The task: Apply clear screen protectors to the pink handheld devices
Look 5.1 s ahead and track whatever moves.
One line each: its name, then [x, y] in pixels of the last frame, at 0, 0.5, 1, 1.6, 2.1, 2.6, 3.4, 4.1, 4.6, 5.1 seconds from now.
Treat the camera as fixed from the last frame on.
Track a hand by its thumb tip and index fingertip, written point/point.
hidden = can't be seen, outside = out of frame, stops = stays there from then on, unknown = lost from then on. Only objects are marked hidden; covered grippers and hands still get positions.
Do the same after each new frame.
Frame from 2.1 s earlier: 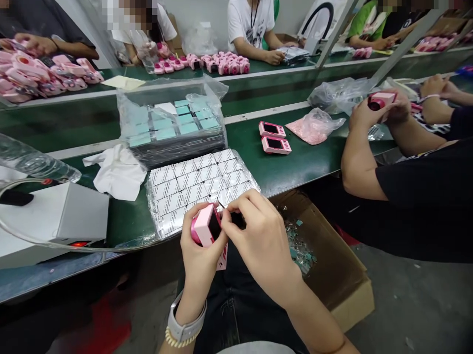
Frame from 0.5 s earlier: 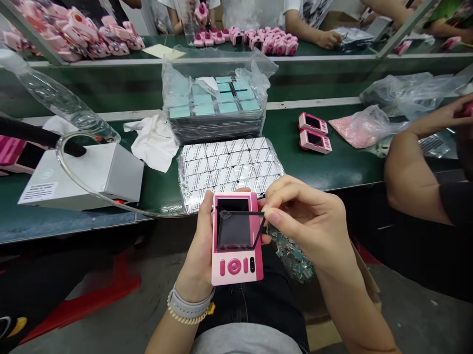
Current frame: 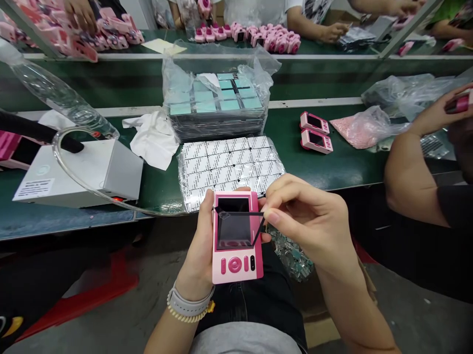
pink handheld device: [236, 236] [234, 235] [233, 234] [232, 231] [230, 233] [224, 213] [241, 215] [253, 214] [230, 253] [193, 310]
clear black-edged screen protector: [239, 229] [234, 224] [230, 219] [229, 219] [229, 224] [221, 205] [234, 216] hidden hidden [185, 347]
left hand: [215, 186]/[250, 193] [213, 187]/[248, 193] [210, 186]/[241, 187] [195, 191]/[237, 185] [231, 209]/[238, 188] [206, 185]/[216, 181] [215, 201]/[225, 187] [211, 211]/[223, 186] [201, 247]/[206, 205] [168, 322]/[154, 277]
right hand: [259, 212]/[268, 220] [256, 205]/[258, 209] [241, 211]/[247, 200] [241, 211]/[246, 202] [239, 218]/[260, 199] [227, 221]/[230, 202] [236, 234]/[246, 214] [265, 223]/[259, 215] [250, 258]/[235, 266] [215, 304]/[220, 261]

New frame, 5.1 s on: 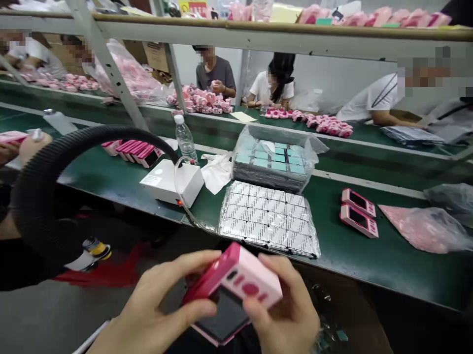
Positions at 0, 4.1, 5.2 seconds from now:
pink handheld device: [231, 293] [291, 245] [282, 266]
clear black-edged screen protector: [222, 313] [281, 237] [273, 258]
left hand: [208, 298]/[214, 260] [251, 250]/[264, 236] [267, 231]/[280, 232]
right hand: [246, 297]/[259, 267] [304, 273]/[345, 238] [290, 286]/[322, 256]

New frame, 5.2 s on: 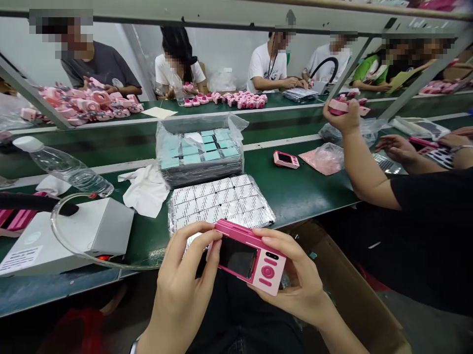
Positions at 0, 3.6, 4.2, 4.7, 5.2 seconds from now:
pink handheld device: [245, 258] [286, 160] stops
pink handheld device: hidden [166, 279] [193, 239] [196, 230] [195, 231]
clear black-edged screen protector: [236, 256] [285, 158] stops
clear black-edged screen protector: hidden hidden [220, 187] [220, 185] [238, 171]
white and teal backing sheet: hidden hidden [220, 187] [220, 185] [238, 171]
left hand: [210, 242]/[221, 236] [149, 243]/[165, 226] [198, 205]/[205, 209] [198, 199]/[203, 212] [197, 200]/[201, 215]
right hand: [253, 282]/[263, 241] [203, 320]/[211, 276] [214, 190]/[215, 183] [211, 190]/[215, 187] [246, 160]/[245, 167]

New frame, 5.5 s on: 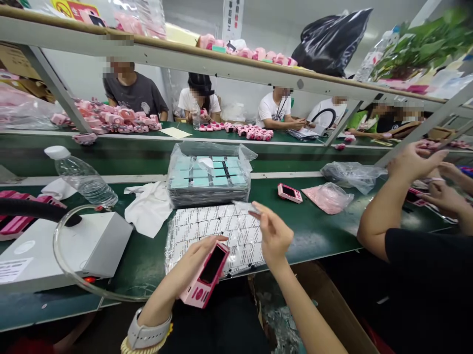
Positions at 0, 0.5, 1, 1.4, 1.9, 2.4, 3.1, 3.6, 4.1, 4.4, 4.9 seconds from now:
pink handheld device: [206, 274] [224, 312] [223, 315] [212, 321] [200, 338] [209, 339] [249, 311] [272, 308] [279, 317] [280, 320] [276, 320]
clear black-edged screen protector: [246, 207] [235, 262] [228, 266] [224, 271] [231, 294] [235, 314] [259, 288] [283, 300] [288, 306] [288, 312] [282, 311]
white and teal backing sheet: [246, 207] [235, 262] [228, 266] [224, 271] [231, 291] [253, 278] hidden hidden hidden hidden hidden
thin white adhesive liner strip: hidden hidden hidden hidden hidden [245, 336] [274, 296] [295, 304] [302, 310] [306, 316] [301, 316]
left hand: [219, 234]/[226, 240] [230, 256]/[253, 272] [225, 263]/[242, 266] [234, 275]/[234, 262] [245, 314]/[235, 310] [245, 338]/[248, 307] [275, 304]/[268, 279] [291, 319]/[292, 285] [305, 331]/[295, 286] [307, 340]/[295, 293] [302, 339]/[293, 294]
right hand: [263, 216]/[257, 207] [253, 266]/[240, 266] [247, 287]/[238, 285] [249, 302]/[235, 304] [252, 332]/[244, 344] [270, 270]/[271, 269] [308, 304]/[305, 305] [305, 316]/[304, 308] [306, 322]/[313, 323] [311, 316]/[319, 316] [304, 325]/[306, 321]

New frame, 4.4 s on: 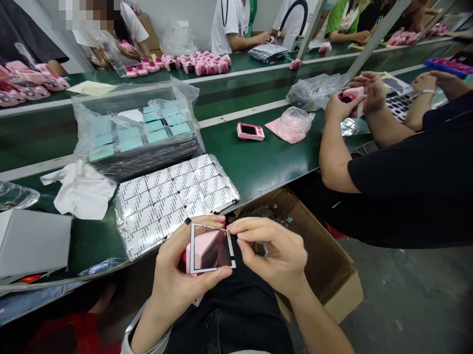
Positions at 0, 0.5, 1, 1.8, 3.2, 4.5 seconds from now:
pink handheld device: [201, 258] [196, 259] [191, 260] [192, 264] [209, 240] [133, 306]
clear black-edged screen protector: [211, 248] [205, 249] [201, 251] [208, 255] [216, 232] [212, 212]
thin white adhesive liner strip: [230, 245] [225, 246] [219, 247] [232, 236] hidden hidden
left hand: [230, 263]/[221, 229] [225, 264]/[217, 231] [220, 264]/[211, 231] [224, 271]/[217, 240] [220, 236]/[215, 223] [108, 256]/[150, 248]
right hand: [239, 242]/[235, 243] [230, 252]/[226, 250] [225, 254]/[220, 253] [239, 229]/[243, 234] [223, 240]/[219, 239] [229, 204]/[230, 217]

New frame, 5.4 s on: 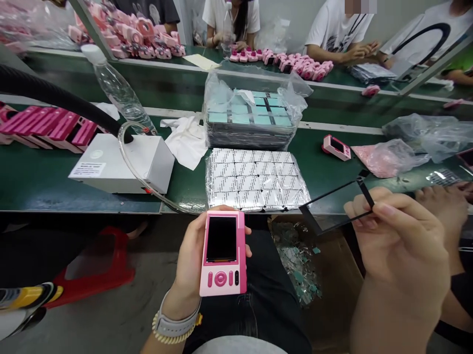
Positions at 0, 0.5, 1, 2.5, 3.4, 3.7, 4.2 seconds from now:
pink handheld device: [223, 252] [112, 269] [145, 299] [247, 258] [245, 256] [244, 255] [249, 260]
clear black-edged screen protector: [337, 207] hidden hidden [260, 255] [255, 253] [247, 245] [246, 247]
left hand: [207, 213]/[230, 212] [84, 267]/[99, 244] [127, 286]/[143, 262] [234, 220]/[242, 205] [230, 220]/[239, 205] [224, 219]/[236, 203] [241, 225]/[239, 208]

